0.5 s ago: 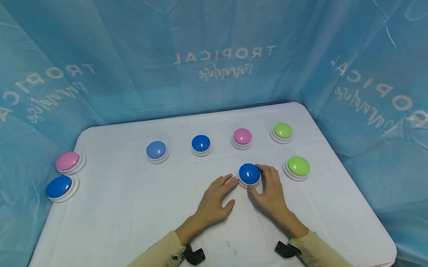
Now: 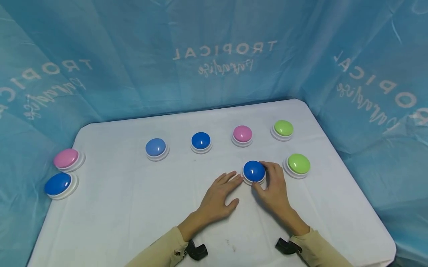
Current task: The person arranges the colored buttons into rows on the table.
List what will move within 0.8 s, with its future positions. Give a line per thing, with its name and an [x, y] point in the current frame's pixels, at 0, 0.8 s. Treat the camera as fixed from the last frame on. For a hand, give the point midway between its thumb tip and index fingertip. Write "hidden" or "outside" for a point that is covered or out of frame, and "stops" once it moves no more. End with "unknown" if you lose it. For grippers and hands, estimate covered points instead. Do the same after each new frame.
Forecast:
right hand: [259, 172] [243, 176]

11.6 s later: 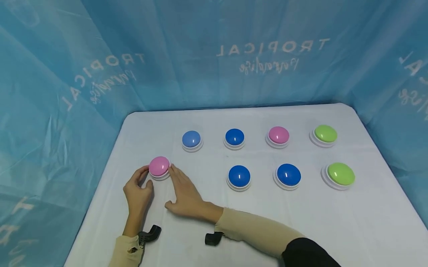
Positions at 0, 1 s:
pink button with white base: [160, 168] [188, 178]
left hand: [149, 174] [176, 180]
right hand: [168, 185] [198, 199]

